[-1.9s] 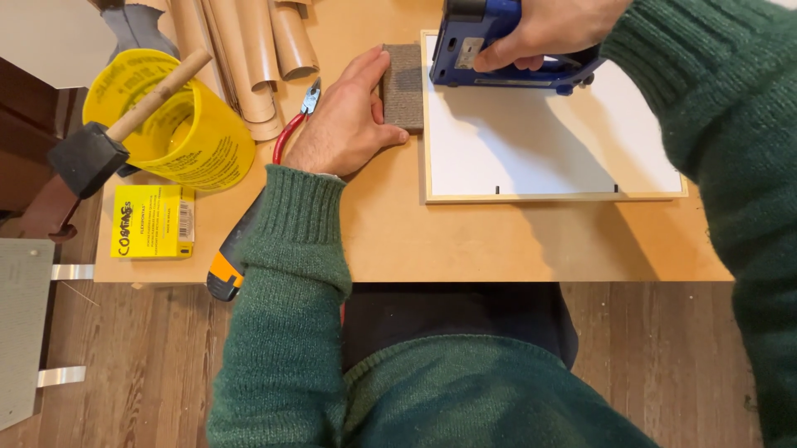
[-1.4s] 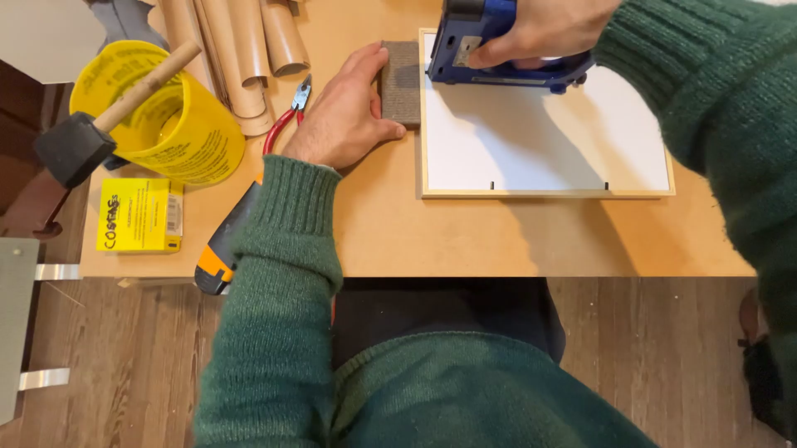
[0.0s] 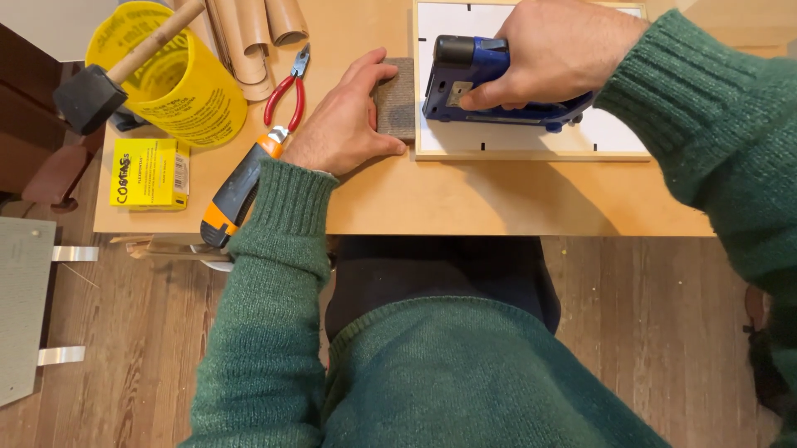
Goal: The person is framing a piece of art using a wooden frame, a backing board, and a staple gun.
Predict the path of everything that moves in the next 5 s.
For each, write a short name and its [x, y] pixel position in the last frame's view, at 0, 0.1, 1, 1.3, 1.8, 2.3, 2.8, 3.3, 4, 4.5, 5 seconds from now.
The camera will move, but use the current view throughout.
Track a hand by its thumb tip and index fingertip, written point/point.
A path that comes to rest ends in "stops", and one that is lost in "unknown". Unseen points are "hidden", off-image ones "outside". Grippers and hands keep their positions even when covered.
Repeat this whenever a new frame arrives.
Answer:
blue staple gun: [496, 85] [495, 82] [658, 112] [759, 163] [779, 150] stops
grey-brown sanding block: [395, 100] [394, 98] [387, 100] [339, 92] [344, 92] [344, 92] [344, 92] [344, 92] [344, 92] [344, 92] [343, 78]
wooden picture frame with white backing: [532, 81] [532, 81] [532, 81] [532, 81] [532, 81] [539, 93] [546, 90] [489, 137] [486, 126] [503, 119] [477, 110]
left hand: [399, 151]/[386, 72] [401, 149]/[388, 68] [384, 148]/[376, 67] [329, 145]/[322, 65] [383, 81]/[375, 20] [573, 25]/[559, 13] outside [446, 224]/[451, 219] [469, 217]/[492, 218] [417, 175]/[417, 152] [342, 129]/[334, 98]
right hand: [469, 106]/[515, 84] [466, 104]/[507, 88] [627, 100]/[652, 126] [757, 121]/[741, 152] outside [581, 168]/[530, 177] [571, 189]/[553, 177] [529, 74]/[549, 33] [494, 63]/[502, 41] [567, 91]/[582, 59] [578, 177]/[628, 139]

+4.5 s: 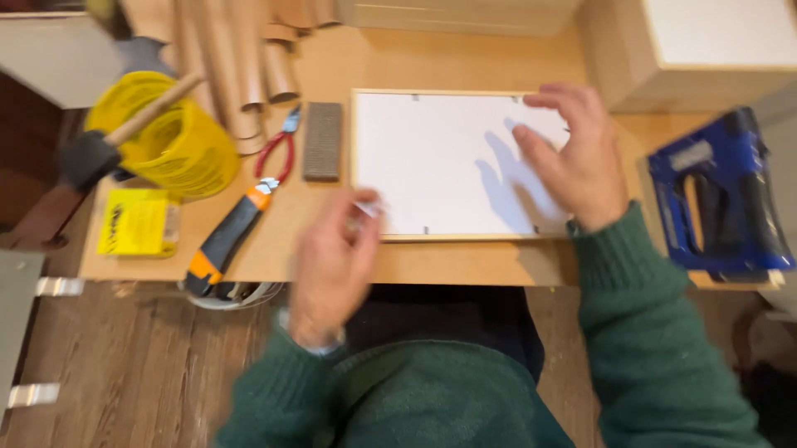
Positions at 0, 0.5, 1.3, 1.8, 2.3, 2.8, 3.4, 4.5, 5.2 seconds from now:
blue staple gun: [716, 197] [716, 197] [716, 197] [716, 197] [716, 197] [716, 197] [716, 197] [670, 195] [662, 198]
grey-brown sanding block: [323, 142] [312, 132] [311, 138] [285, 146] [263, 147] [272, 151] [286, 143] [297, 137] [304, 139]
black smartphone: [772, 213] [772, 213] [772, 213] [764, 202] [759, 196] [730, 202] [698, 199] stops
left hand: [380, 221]/[379, 200] [314, 178]/[306, 150] [311, 181]/[295, 158] [291, 183]/[273, 161] [269, 186]/[268, 189] [283, 180]/[274, 183] [296, 173]/[276, 176] [309, 166]/[292, 183] [319, 164]/[303, 183]
right hand: [515, 140]/[526, 111] [535, 216]/[577, 180] [749, 251]/[754, 242] [708, 234]/[775, 204] [709, 241]/[775, 213] [709, 223]/[772, 200] [780, 202]/[776, 188] [694, 207]/[643, 186] [688, 205]/[638, 187]

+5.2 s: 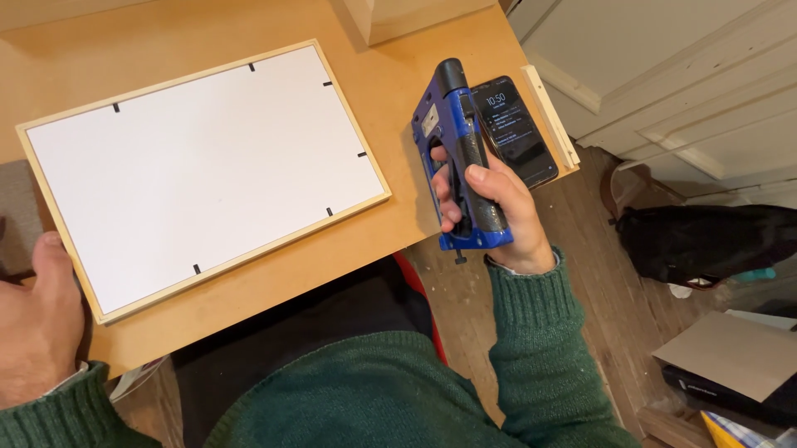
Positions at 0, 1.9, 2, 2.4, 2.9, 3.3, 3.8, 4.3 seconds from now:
blue staple gun: [458, 159] [452, 155] [451, 154] [454, 156] [508, 74] [238, 131] [157, 110] [153, 113]
grey-brown sanding block: [17, 214] outside outside [14, 209] [55, 218] [53, 214] [41, 174] [56, 165]
left hand: [57, 240]/[55, 266] [39, 237]/outside [40, 237]/outside [55, 243]/outside [96, 263]/[27, 204] [64, 225]/outside [93, 212]/[33, 156] [131, 177]/[63, 137]
right hand: [476, 167]/[438, 150] [469, 163]/[432, 147] [467, 164]/[430, 147] [460, 167]/[432, 151] [519, 88]/[503, 71] [241, 155]/[255, 116] [141, 143]/[172, 100] [138, 141]/[168, 100]

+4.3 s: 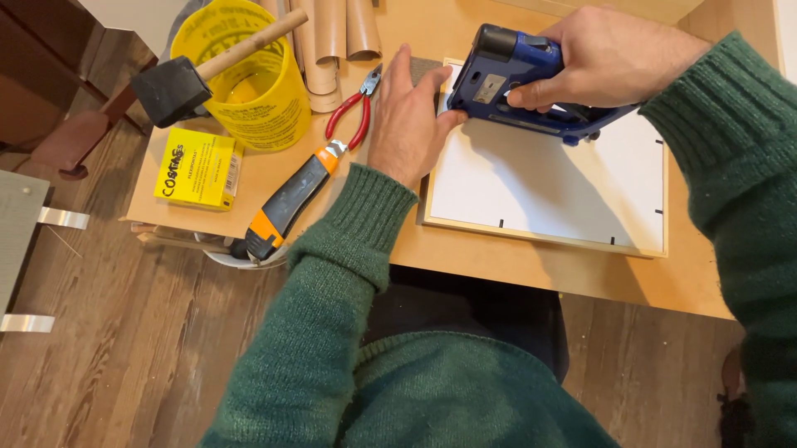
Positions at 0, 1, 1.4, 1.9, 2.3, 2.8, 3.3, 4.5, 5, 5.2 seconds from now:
blue staple gun: [529, 87] [523, 94] [527, 146] [523, 176] [520, 172] [704, 208] [771, 255] [775, 235] stops
grey-brown sanding block: [423, 87] [426, 83] [416, 139] [415, 156] [412, 153] [403, 170] [393, 187] [395, 163] stops
wooden picture frame with white backing: [550, 158] [550, 158] [550, 158] [550, 158] [550, 158] [550, 158] [550, 158] [575, 189] outside outside
left hand: [464, 122]/[441, 71] [459, 116]/[443, 74] [454, 173]/[435, 115] [450, 198]/[426, 137] [449, 195]/[425, 134] [408, 239]/[412, 146] [383, 241]/[406, 147] [456, 139]/[435, 125] unknown
right hand: [521, 101]/[548, 84] [501, 98]/[510, 86] [505, 158]/[554, 150] [498, 195]/[537, 180] [496, 189]/[538, 167] [683, 182]/[688, 207] [785, 222]/[756, 246] [719, 219]/[676, 193] unknown

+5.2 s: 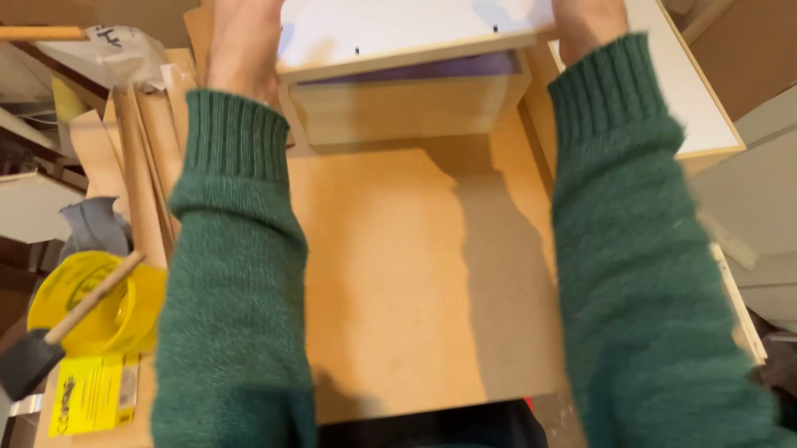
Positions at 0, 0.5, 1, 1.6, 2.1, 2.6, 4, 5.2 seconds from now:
wooden picture frame with white backing: [413, 22] [413, 17] [401, 33] [404, 34] [407, 34] [407, 34] [407, 34] hidden
wooden picture frame with white backing: [682, 87] [682, 87] [682, 87] [682, 87] [682, 87] [682, 87] outside [438, 305]
left hand: outside outside [311, 3]/[299, 4] [308, 8]/outside outside [536, 19]/outside [747, 133]/[636, 20] [420, 350]/[344, 294]

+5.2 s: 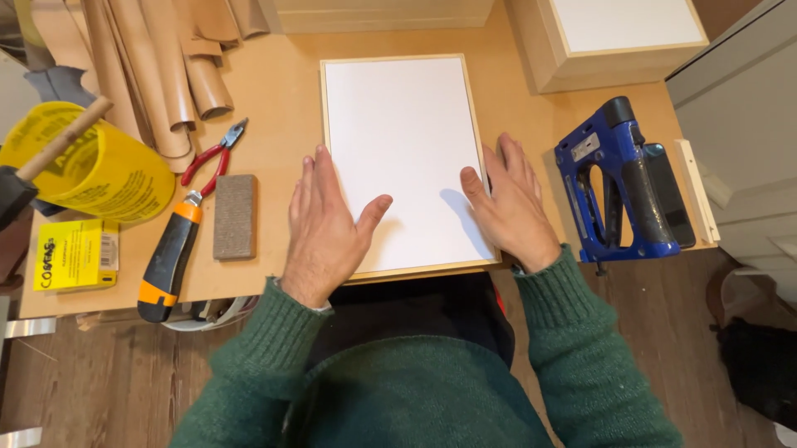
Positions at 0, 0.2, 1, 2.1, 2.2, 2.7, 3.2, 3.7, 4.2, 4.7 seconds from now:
blue staple gun: [614, 187] [614, 187] [614, 187] [614, 187] [614, 187] [636, 182] [579, 82] [371, 108] [348, 109] [345, 112]
grey-brown sanding block: [235, 217] [235, 217] hidden [246, 215] [251, 217] [283, 176] [282, 145] [276, 135] stops
wooden picture frame with white backing: [406, 162] [410, 175] [423, 155] [421, 170] stops
left hand: [387, 200]/[316, 149] [391, 168]/[326, 102] [374, 142]/[311, 108] [276, 262]/[236, 235] [278, 259]/[243, 231] [274, 223]/[272, 187] [310, 162]/[254, 121] [321, 151]/[276, 111] [312, 148]/[276, 110] [310, 148]/[280, 112]
right hand: [467, 174]/[482, 148] [471, 252]/[480, 241] [493, 206]/[519, 174] [619, 194]/[678, 149] [625, 195]/[677, 154] [632, 172]/[634, 170] [577, 98]/[588, 87] [345, 124]/[356, 88] [321, 126]/[339, 98] [327, 128]/[357, 115]

